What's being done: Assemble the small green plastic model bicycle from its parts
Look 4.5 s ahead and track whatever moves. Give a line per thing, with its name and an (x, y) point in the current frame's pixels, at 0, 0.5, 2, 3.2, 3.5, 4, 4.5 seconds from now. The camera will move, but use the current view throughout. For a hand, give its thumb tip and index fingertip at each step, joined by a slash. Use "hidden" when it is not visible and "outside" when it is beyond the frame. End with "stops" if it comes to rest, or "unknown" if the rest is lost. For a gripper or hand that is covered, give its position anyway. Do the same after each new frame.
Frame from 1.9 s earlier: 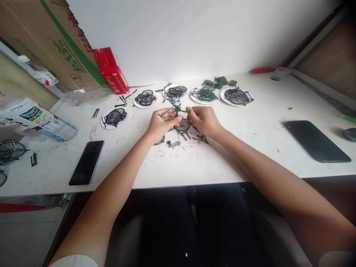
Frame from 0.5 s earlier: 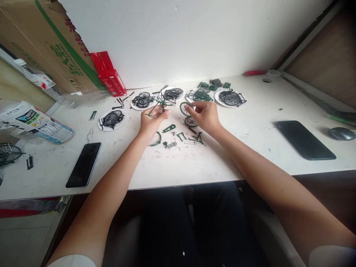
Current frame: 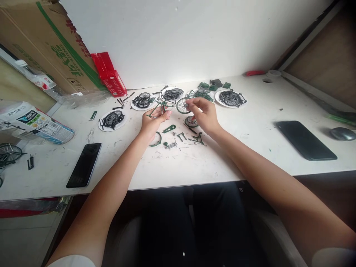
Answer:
green model bicycle frame: (160, 109) (162, 111) (164, 113) (168, 115) stops
spoked model bicycle wheel: (184, 105) (186, 104) (174, 112) stops
left hand: (173, 112)/(168, 109) (175, 114)/(170, 111) (177, 115)/(172, 114) (177, 119)/(174, 118) stops
right hand: (188, 101)/(186, 103) (189, 102)/(194, 89) (178, 115)/(177, 113) (180, 116)/(181, 116) (180, 114)/(183, 120) (178, 116)/(182, 119) (176, 117)/(181, 120)

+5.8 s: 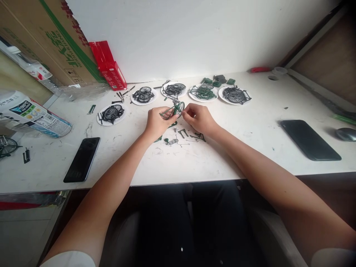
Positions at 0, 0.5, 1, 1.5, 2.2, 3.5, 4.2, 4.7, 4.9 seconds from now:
right hand: (181, 113)/(185, 118) (180, 109)/(186, 118) (181, 113)/(183, 113) (183, 107)/(185, 117) (179, 111)/(184, 113) (181, 113)/(183, 113) (180, 110)/(182, 112) stops

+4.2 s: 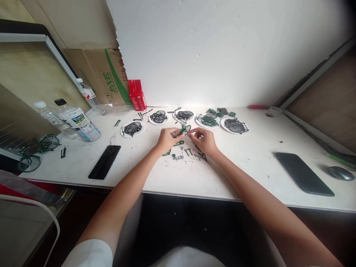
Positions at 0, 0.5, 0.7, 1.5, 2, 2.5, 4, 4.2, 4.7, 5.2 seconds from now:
green model bicycle frame: (180, 132) (180, 130) (179, 130) (178, 136) (177, 137) (177, 138) (182, 145) stops
spoked model bicycle wheel: (186, 130) (187, 129) (186, 129) (185, 134) (184, 135) (184, 136) (190, 144) stops
left hand: (185, 136)/(183, 135) (187, 134)/(183, 134) (186, 134)/(183, 133) (186, 140)/(180, 140) (187, 142)/(182, 140) (184, 142)/(181, 142) (190, 150)/(184, 150) (190, 151)/(185, 152) (189, 150)/(187, 149) (189, 151)/(188, 150)
right hand: (188, 133)/(189, 135) (190, 132)/(190, 133) (189, 131)/(190, 133) (188, 135)/(189, 139) (188, 135)/(189, 140) (185, 138)/(187, 139) (194, 146)/(196, 152) stops

